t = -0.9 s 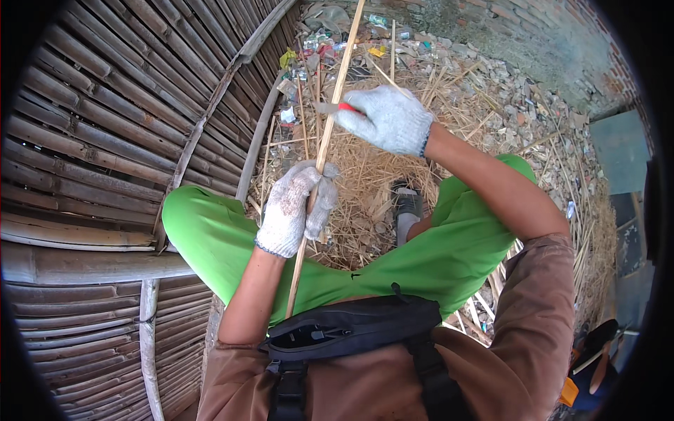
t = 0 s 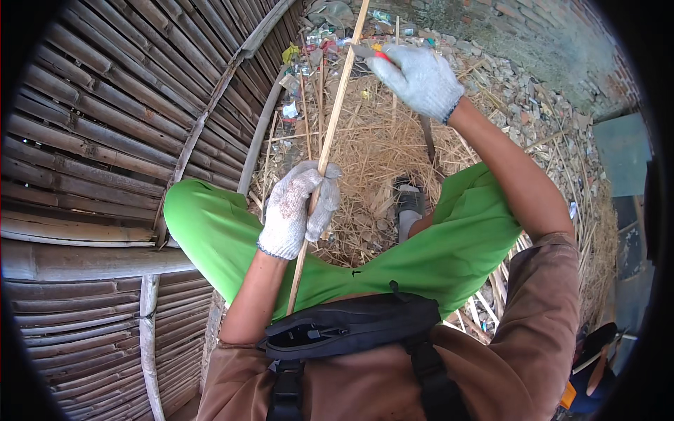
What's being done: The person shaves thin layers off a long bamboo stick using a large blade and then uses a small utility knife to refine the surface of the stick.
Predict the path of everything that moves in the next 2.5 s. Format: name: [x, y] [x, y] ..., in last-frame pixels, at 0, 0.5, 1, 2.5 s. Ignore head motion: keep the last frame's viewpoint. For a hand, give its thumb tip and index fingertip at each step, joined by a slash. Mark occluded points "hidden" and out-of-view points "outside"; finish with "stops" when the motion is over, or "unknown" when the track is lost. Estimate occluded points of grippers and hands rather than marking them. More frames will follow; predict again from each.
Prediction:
small red utility knife: [376, 54] [327, 153] [337, 123] [335, 121]
right hand: [366, 71]/[386, 73] [332, 164]/[345, 149] [337, 134]/[357, 127] [333, 133]/[353, 128]

